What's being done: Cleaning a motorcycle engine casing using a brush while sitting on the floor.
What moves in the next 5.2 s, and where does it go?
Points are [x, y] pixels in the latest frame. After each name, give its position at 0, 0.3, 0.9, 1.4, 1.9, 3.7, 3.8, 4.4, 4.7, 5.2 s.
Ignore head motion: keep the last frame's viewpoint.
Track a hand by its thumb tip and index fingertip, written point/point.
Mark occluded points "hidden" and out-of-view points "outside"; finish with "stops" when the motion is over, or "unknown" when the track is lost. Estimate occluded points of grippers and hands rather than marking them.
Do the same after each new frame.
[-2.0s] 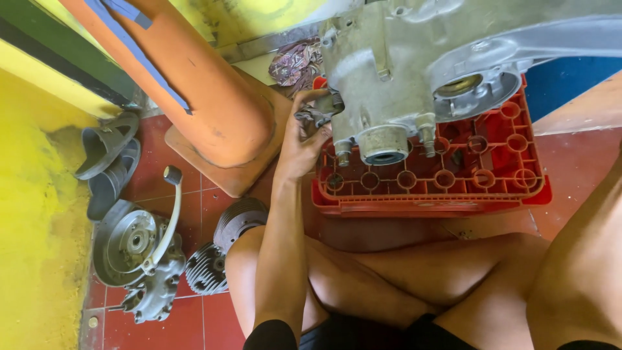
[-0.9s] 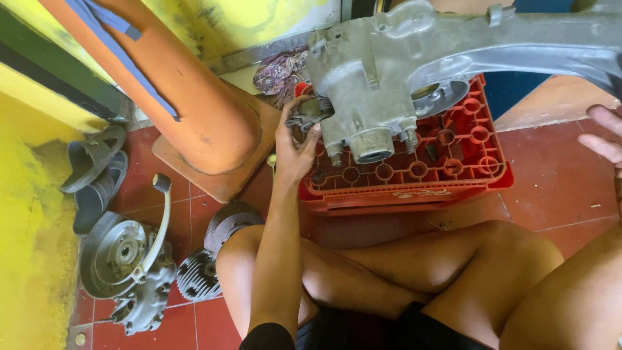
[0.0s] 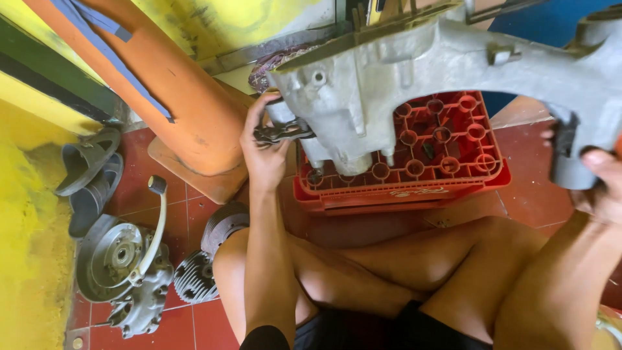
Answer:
grey metal engine casing: [413, 68] [397, 73] [400, 83] [398, 84] [403, 85] [388, 87] stops
orange-handled paintbrush: [618, 146] [572, 139] [563, 145] [562, 139] [553, 124] hidden [503, 121] [386, 157] [375, 170] [350, 165]
left hand: [295, 134]/[279, 97] [292, 133]/[274, 97] [300, 138]/[282, 106] [302, 141]/[285, 108] [304, 152]/[289, 107] [303, 167]/[300, 144] [306, 169]/[301, 146] [310, 175]/[301, 151] [306, 168]/[298, 152] [295, 169]/[292, 146]
right hand: [591, 159]/[575, 142] [542, 144]/[550, 110] [531, 146]/[544, 119] [530, 140]/[547, 112] [534, 114]/[543, 108] [547, 158]/[517, 139] [521, 157]/[490, 128] [385, 173]/[398, 153] [376, 181]/[379, 167] [349, 170]/[350, 159]

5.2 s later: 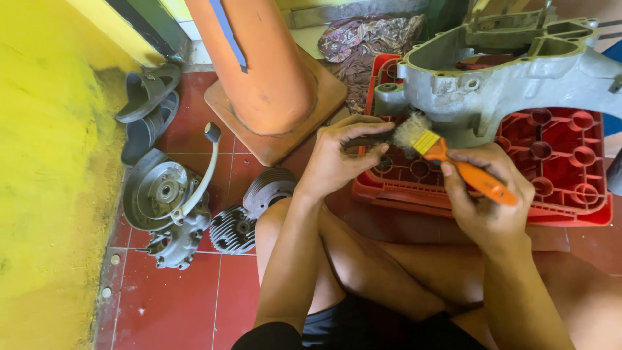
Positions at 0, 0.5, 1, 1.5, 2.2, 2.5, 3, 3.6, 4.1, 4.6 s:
orange-handled paintbrush: [451, 160] [433, 168] [498, 171] [440, 156] [433, 158] [435, 159] [482, 162] [428, 194] [496, 182] [526, 174]
left hand: [382, 151]/[389, 125] [382, 149]/[387, 125] [390, 147]/[384, 112] [387, 152]/[380, 112] [390, 156]/[387, 114] [390, 157]/[388, 114] [378, 156]/[383, 120] [369, 144]/[382, 126] [385, 144]/[385, 131] [413, 144]/[395, 131]
right hand: [447, 165]/[456, 154] [432, 182]/[440, 167] [495, 182]/[515, 173] [436, 171]/[441, 156] [437, 172]/[436, 168] [442, 170]/[449, 160] [480, 173]/[500, 163] [422, 196]/[433, 187] [497, 196]/[509, 185] [542, 192]/[559, 177]

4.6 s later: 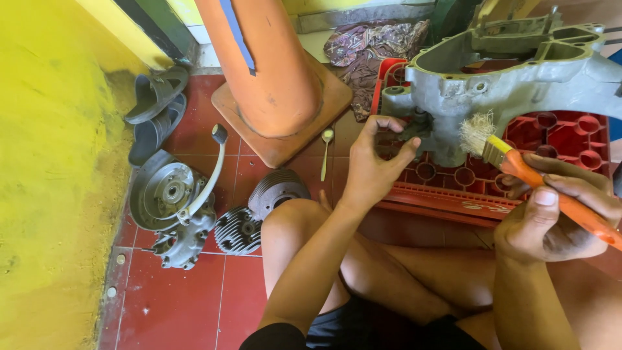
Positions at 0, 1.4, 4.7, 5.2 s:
grey metal engine casing: [523, 83] [523, 83] [510, 81] [492, 84]
orange-handled paintbrush: [530, 175] [545, 173] outside outside
left hand: [415, 145]/[398, 132] [364, 119]/[371, 112] [354, 108]/[361, 97] [355, 101]/[362, 95]
right hand: [546, 194]/[562, 179] [569, 192]/[586, 180] outside unknown

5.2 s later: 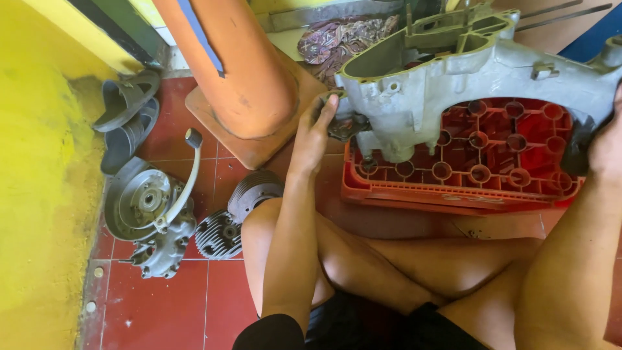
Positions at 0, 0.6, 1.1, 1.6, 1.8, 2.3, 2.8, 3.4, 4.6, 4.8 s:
grey metal engine casing: [457, 78] [445, 78] [444, 83] [448, 77] [445, 77] [445, 76] [447, 75] [449, 78] [441, 79] [441, 76]
orange-handled paintbrush: [611, 135] [549, 170] [380, 170] [379, 174] [385, 169] [379, 170] [485, 155] [437, 161] [524, 133] [518, 132]
left hand: [332, 101]/[338, 95] [334, 99]/[334, 85] [334, 103]/[338, 90] [335, 97]/[341, 84] [336, 99]/[340, 86] [337, 105]/[335, 86] [378, 127]/[342, 83] [369, 111]/[346, 73] [410, 91]/[396, 77] [398, 88]/[395, 75]

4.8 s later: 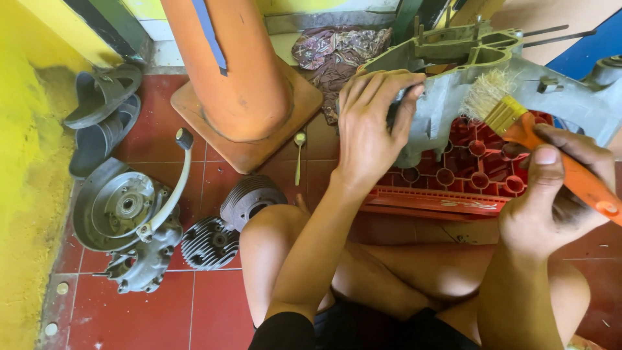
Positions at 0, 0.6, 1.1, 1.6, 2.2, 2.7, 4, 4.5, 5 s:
grey metal engine casing: [465, 84] [470, 83] [481, 84] [477, 86] stops
orange-handled paintbrush: [535, 141] [552, 164] [489, 167] [469, 140] [466, 146] [523, 162] [443, 164] [416, 163] [428, 168]
left hand: [418, 93]/[417, 80] [416, 90]/[418, 82] [399, 71]/[396, 85] [389, 88]/[408, 77] [400, 109]/[401, 83] [398, 114]/[403, 84] [385, 120]/[407, 79] [372, 116]/[403, 81] [392, 107]/[395, 85]
right hand: [546, 144]/[554, 134] [569, 171]/[573, 160] [473, 179]/[488, 153] [466, 138]/[477, 131] [453, 147]/[469, 139] [541, 168]/[550, 170] [439, 164]/[452, 157] [409, 165]/[423, 160] [433, 174]/[441, 170]

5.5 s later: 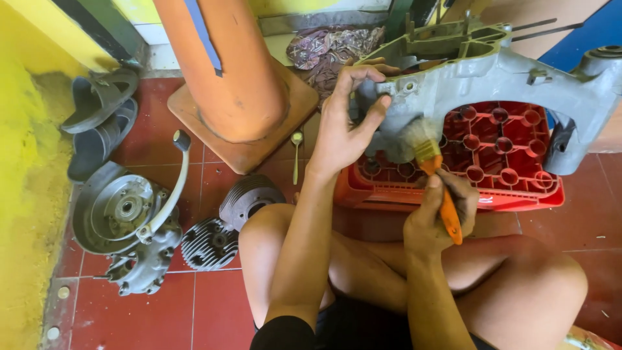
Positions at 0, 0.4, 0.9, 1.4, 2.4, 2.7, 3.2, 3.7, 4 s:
orange-handled paintbrush: [434, 177] [421, 178] [419, 185] [446, 187] [450, 204] [448, 219] [438, 230] [440, 230] [444, 229]
small dark metal part: [370, 168] [370, 168] [370, 168] [370, 168] [371, 166] [379, 170] [419, 198] [411, 197] [409, 194]
left hand: [388, 104]/[377, 80] [387, 103]/[379, 81] [383, 101]/[376, 80] [385, 104]/[377, 80] [378, 169]/[366, 165] [389, 187]/[393, 169] [414, 203]/[422, 192] [413, 205]/[419, 194] [415, 201]/[418, 192]
right hand: [437, 181]/[444, 176] [403, 178]/[413, 175] [407, 191]/[411, 184] [439, 191]/[450, 185] [455, 204]/[456, 204] [477, 217]/[440, 210] [421, 205]/[424, 198] stops

